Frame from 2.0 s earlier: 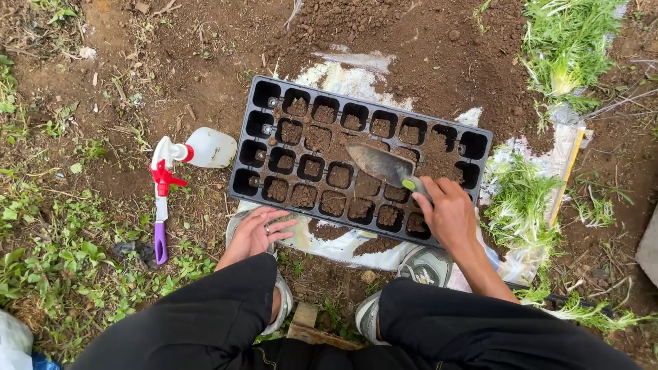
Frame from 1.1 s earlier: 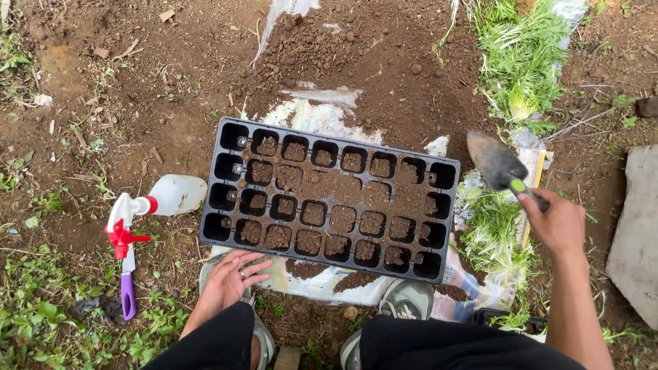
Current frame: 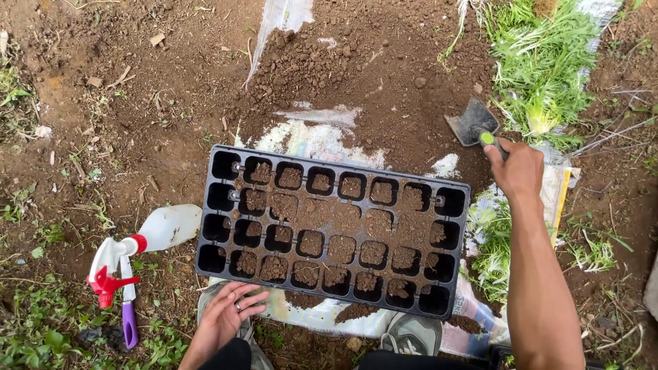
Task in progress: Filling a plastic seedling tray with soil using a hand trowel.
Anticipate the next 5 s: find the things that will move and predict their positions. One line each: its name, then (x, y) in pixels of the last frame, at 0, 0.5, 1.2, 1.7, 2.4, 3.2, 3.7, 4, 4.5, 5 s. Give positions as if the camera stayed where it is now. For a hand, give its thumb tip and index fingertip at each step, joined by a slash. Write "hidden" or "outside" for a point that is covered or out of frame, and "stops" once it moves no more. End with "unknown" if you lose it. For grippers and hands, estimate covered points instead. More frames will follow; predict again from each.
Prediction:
hand trowel with grey and green handle: (478, 129) (459, 101) (467, 159) (463, 239) (446, 271) (446, 229) (381, 292) (410, 230) (349, 266) (369, 223)
left hand: (235, 292)/(247, 286) (235, 292)/(245, 285) (236, 297)/(244, 290) (233, 306)/(243, 301) (228, 314)/(241, 305) (228, 312)/(238, 304) (226, 306)/(240, 294) (228, 317)/(237, 309) (226, 314)/(235, 309) (227, 304)/(236, 299)
right hand: (487, 147)/(499, 144) (464, 120)/(472, 118) (479, 185)/(483, 168) (485, 272)/(494, 252) (469, 307)/(481, 287) (462, 260)/(473, 245) (409, 317)/(411, 302) (429, 259)/(439, 242) (374, 289)/(379, 269) (392, 252)/(398, 236)

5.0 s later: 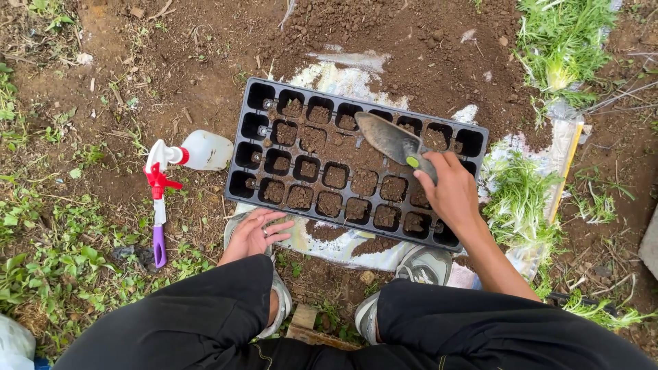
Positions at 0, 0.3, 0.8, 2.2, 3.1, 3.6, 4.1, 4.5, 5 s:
hand trowel with grey and green handle: (399, 147) (365, 156) (373, 138) (463, 58) outside (482, 125) (502, 157) (508, 169) (486, 210)
right hand: (419, 173)/(424, 160) (388, 180)/(390, 165) (395, 160)/(398, 147) (469, 75)/(477, 72) (445, 14)/(448, 7) (499, 151)/(501, 136) (518, 189)/(526, 173) (524, 201)/(536, 187) (508, 245)/(516, 225)

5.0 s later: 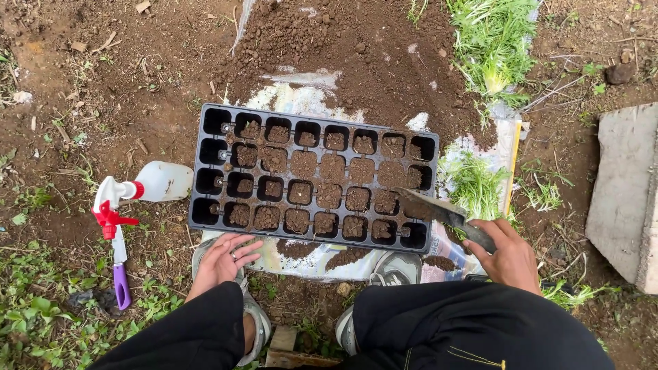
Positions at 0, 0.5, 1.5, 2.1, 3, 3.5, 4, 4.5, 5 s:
hand trowel with grey and green handle: (444, 212) (491, 159) (446, 55) (433, 58) (407, 150) (409, 121) (347, 57) (270, 53) (277, 27)
right hand: (467, 243)/(472, 224) (501, 186)/(506, 178) (454, 73)/(458, 74) (443, 82)/(448, 72) (432, 173)/(431, 156) (426, 149)/(432, 131) (361, 85)/(366, 77) (290, 81)/(291, 68) (295, 63)/(292, 53)

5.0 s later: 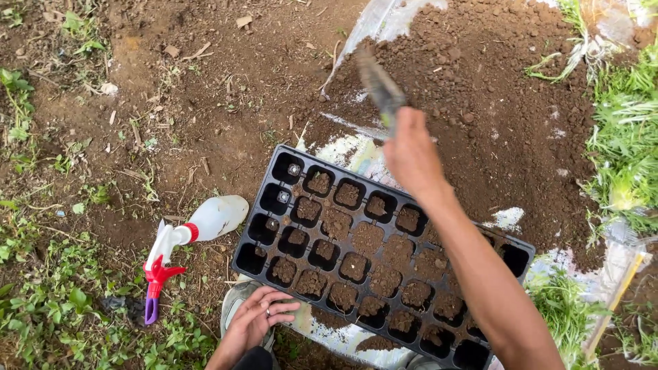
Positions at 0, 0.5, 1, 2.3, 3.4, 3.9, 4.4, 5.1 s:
hand trowel with grey and green handle: (387, 98) (423, 87) (450, 129) (482, 95) (408, 234) (387, 210) (376, 255) (419, 272)
left hand: (268, 301)/(280, 292) (267, 299)/(279, 292) (267, 298)/(280, 293) (267, 301)/(280, 294) (272, 314)/(278, 313) (267, 308)/(276, 304) stops
right hand: (394, 141)/(395, 128) (425, 130)/(424, 121) (459, 166)/(455, 156) (479, 134)/(494, 119) (437, 271)/(437, 246) (411, 247)/(406, 230) (400, 296)/(396, 273) (431, 316)/(435, 295)

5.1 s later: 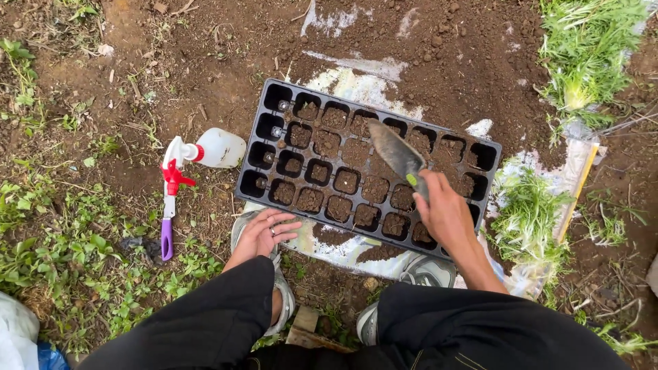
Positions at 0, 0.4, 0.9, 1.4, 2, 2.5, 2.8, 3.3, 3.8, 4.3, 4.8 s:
hand trowel with grey and green handle: (403, 160) (424, 171) (480, 157) (480, 168) (505, 3) outside outside (430, 15) (409, 74) (340, 162) (346, 172)
right hand: (417, 196)/(419, 179) (432, 211)/(443, 189) (481, 196)/(499, 179) (482, 206)/(496, 189) (514, 36)/(523, 19) outside outside (439, 35)/(433, 44) (427, 104)/(418, 88) (369, 184)/(365, 164) (376, 197)/(371, 179)

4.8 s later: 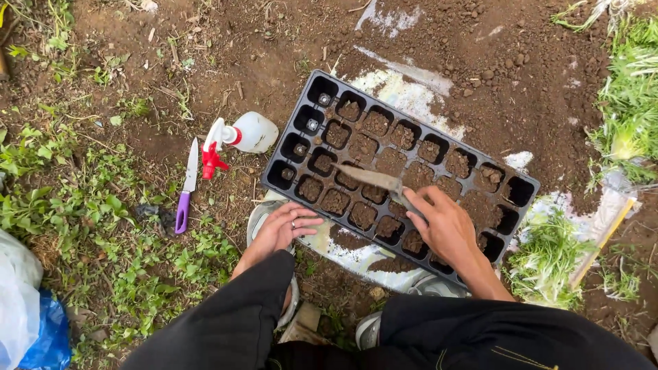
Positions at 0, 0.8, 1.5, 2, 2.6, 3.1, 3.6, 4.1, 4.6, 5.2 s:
hand trowel with grey and green handle: (383, 184) (418, 48) outside (533, 24) (471, 68) (508, 67) (543, 54) (553, 45) (454, 130) (353, 143)
left hand: (295, 212)/(300, 210) (302, 209)/(311, 208) (302, 208)/(312, 207) (302, 206)/(311, 203) (302, 207)/(312, 206) (302, 206)/(313, 205) (302, 204)/(312, 202) (301, 207)/(310, 204) (300, 205)/(313, 204) (294, 210)/(300, 208)
right hand: (410, 216)/(408, 196) (429, 85)/(434, 71) (425, 45)/(422, 33) (517, 63)/(521, 54) (488, 99)/(480, 98) (522, 100)/(525, 88) (546, 85)/(544, 90) (556, 77)/(561, 68) (478, 170)/(484, 144) (387, 174)/(384, 156)

